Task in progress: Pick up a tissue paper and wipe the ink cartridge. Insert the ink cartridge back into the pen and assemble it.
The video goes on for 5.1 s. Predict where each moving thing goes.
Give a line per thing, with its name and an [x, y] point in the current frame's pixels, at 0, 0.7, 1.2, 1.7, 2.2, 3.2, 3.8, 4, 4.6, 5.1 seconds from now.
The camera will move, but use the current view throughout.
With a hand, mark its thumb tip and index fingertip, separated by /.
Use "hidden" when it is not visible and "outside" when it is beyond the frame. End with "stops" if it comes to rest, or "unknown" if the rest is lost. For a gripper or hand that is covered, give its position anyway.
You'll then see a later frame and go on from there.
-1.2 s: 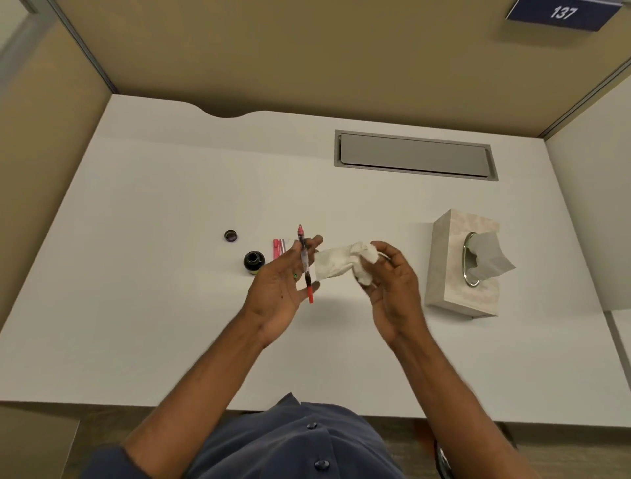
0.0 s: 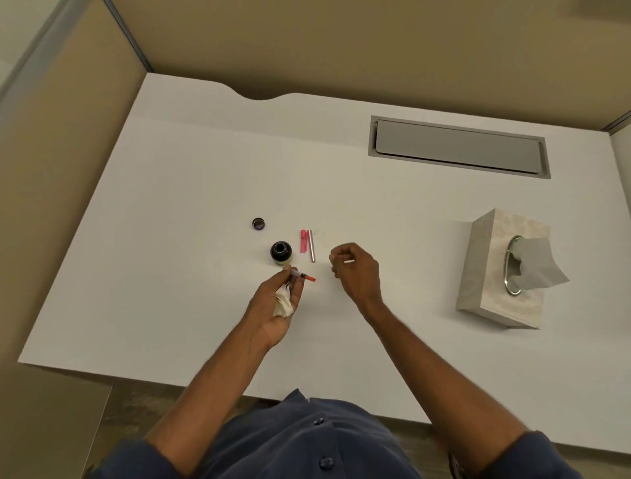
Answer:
crumpled white tissue: [284, 302] [279, 296] [295, 302] [309, 309] [307, 288] [322, 296] [325, 307] [321, 306] [320, 301] [316, 300]
pen nib section with ink cartridge: [298, 275] [299, 269] [313, 277] [326, 282] [329, 259] [334, 262] [333, 266] [328, 266] [325, 260] [319, 258]
silver pen barrel: [312, 246] [319, 240] [345, 295] [358, 247] [377, 272] [368, 268] [363, 277] [358, 275] [355, 269] [343, 266]
left hand: [293, 269]/[298, 269] [289, 258]/[293, 260] [308, 265]/[311, 267] [330, 266]/[337, 268] [317, 251]/[320, 250] [334, 261]/[338, 260] [338, 267]/[343, 266] [333, 266]/[337, 265] [331, 262]/[334, 260] [326, 261]/[329, 259]
right hand: [336, 258]/[334, 257] [329, 259]/[332, 252] [374, 298]/[361, 297] [378, 233]/[367, 237] [400, 273]/[398, 273] [387, 272]/[390, 267] [394, 263]/[381, 281] [384, 274]/[390, 267] [374, 273]/[380, 265] [365, 267]/[368, 267]

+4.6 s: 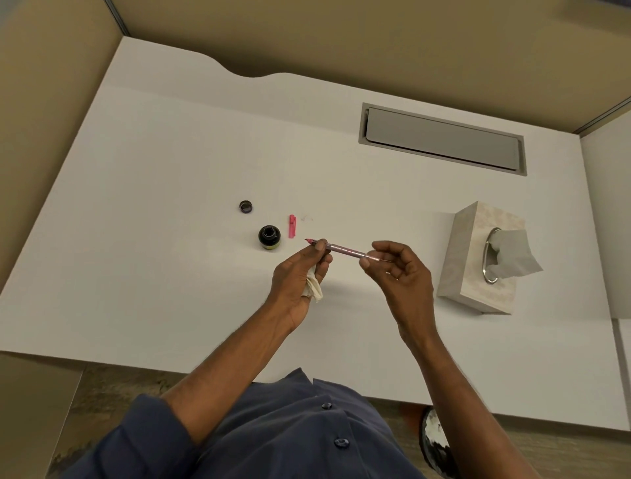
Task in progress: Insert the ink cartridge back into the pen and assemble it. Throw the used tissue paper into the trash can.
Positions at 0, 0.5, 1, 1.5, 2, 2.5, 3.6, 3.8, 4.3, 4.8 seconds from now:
crumpled white tissue: [313, 285] [308, 284] [300, 283] [291, 280] [243, 289] [249, 291] [284, 287] [277, 288] [288, 285] [363, 331]
pen nib section with ink cartridge: [318, 244] [313, 243] [304, 243] [291, 242] [248, 249] [259, 253] [314, 225] [315, 223] [310, 227] [310, 227]
silver pen barrel: [352, 253] [341, 251] [330, 251] [316, 255] [268, 280] [275, 286] [315, 240] [316, 238] [310, 252] [310, 252]
left hand: [324, 246]/[327, 245] [319, 245]/[322, 244] [309, 246]/[311, 244] [297, 242]/[300, 240] [250, 251]/[259, 249] [260, 256]/[266, 253] [296, 257]/[295, 256] [289, 258]/[288, 257] [291, 248]/[305, 257] [375, 294]/[392, 312]
right hand: [367, 258]/[373, 250] [358, 252]/[360, 252] [346, 256]/[350, 253] [331, 255]/[328, 265] [291, 223]/[294, 213] [299, 213]/[307, 212] [318, 248]/[319, 246] [317, 246]/[319, 244] [286, 279]/[290, 260] [372, 327]/[367, 322]

